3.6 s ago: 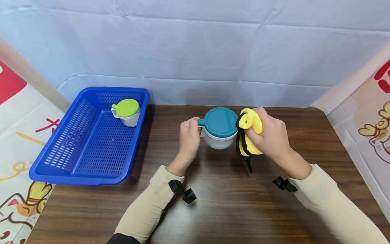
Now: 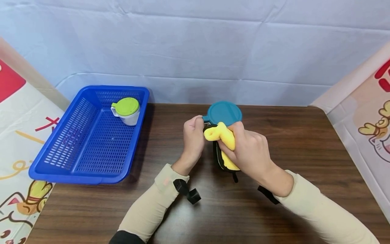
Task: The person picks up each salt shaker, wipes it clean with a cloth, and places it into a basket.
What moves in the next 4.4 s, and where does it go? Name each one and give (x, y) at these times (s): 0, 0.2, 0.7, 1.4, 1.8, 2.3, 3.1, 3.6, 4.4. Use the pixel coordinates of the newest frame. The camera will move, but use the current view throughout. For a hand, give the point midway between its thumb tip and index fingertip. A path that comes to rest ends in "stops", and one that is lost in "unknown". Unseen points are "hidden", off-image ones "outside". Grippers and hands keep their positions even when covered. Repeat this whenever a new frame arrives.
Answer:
salt shaker with teal lid: (224, 119) (223, 119) (221, 121) (222, 124) (222, 125) stops
yellow cloth with black trim: (225, 145) (227, 146) (233, 145) (241, 145) (244, 144) (246, 140) (249, 137) (251, 134) (250, 131)
right hand: (231, 134) (233, 134) (240, 134) (245, 135) (248, 134) (251, 129) (254, 126) (255, 123) (256, 119)

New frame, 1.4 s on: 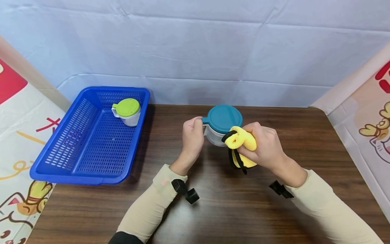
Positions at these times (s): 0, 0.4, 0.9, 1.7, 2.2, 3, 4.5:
yellow cloth with black trim: (241, 146) (244, 145) (247, 141) (249, 137) (251, 135) (250, 132) (254, 134)
right hand: (245, 136) (248, 135) (251, 130) (254, 127) (256, 123) (256, 119) (263, 122)

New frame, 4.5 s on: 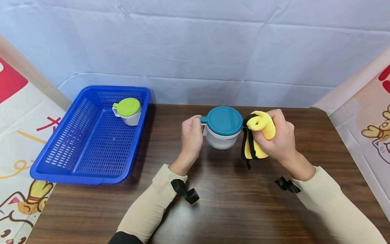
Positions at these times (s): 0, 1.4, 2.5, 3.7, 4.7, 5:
yellow cloth with black trim: (256, 135) (216, 148) (222, 148) (239, 147) (248, 139) (249, 135)
right hand: (265, 122) (224, 139) (231, 139) (248, 134) (256, 124) (257, 120)

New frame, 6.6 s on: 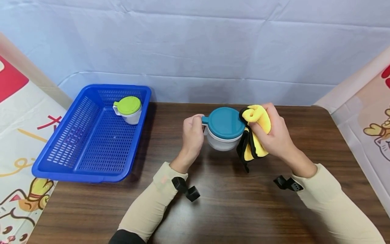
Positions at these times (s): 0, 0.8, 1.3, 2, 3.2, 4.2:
salt shaker with teal lid: (224, 129) (226, 130) (228, 132) (229, 135) (230, 137) (224, 133)
yellow cloth with black trim: (254, 132) (253, 130) (252, 123) (243, 112) (228, 109) (257, 117)
right hand: (257, 118) (253, 115) (247, 111) (235, 109) (225, 112) (252, 104)

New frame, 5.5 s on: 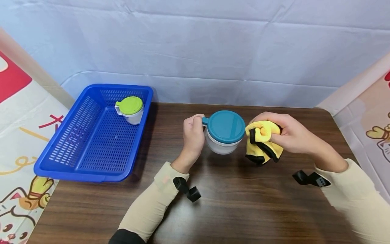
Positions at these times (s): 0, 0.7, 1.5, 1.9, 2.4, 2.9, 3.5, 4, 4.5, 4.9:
salt shaker with teal lid: (224, 132) (227, 136) (228, 135) (230, 138) (232, 141) (233, 143) (230, 141) (225, 137) (223, 134) (222, 134)
yellow cloth with black trim: (263, 142) (261, 139) (257, 128) (250, 119) (233, 114) (228, 118) (237, 116) (255, 125) (261, 136) (260, 141)
left hand: (205, 125) (208, 126) (208, 126) (211, 127) (213, 127) (215, 128) (212, 128) (206, 126) (204, 124) (203, 124)
right hand: (260, 131) (257, 129) (251, 118) (242, 114) (230, 113) (226, 115) (234, 114) (248, 118) (259, 130) (258, 135)

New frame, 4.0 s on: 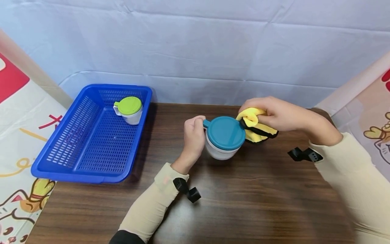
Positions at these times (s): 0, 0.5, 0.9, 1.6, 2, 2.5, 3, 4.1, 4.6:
yellow cloth with black trim: (255, 125) (261, 137) (260, 141) (255, 144) (257, 143) (258, 142) (255, 133) (238, 112) hidden
right hand: (248, 119) (259, 130) (258, 135) (253, 137) (254, 134) (254, 131) (251, 123) (233, 107) unknown

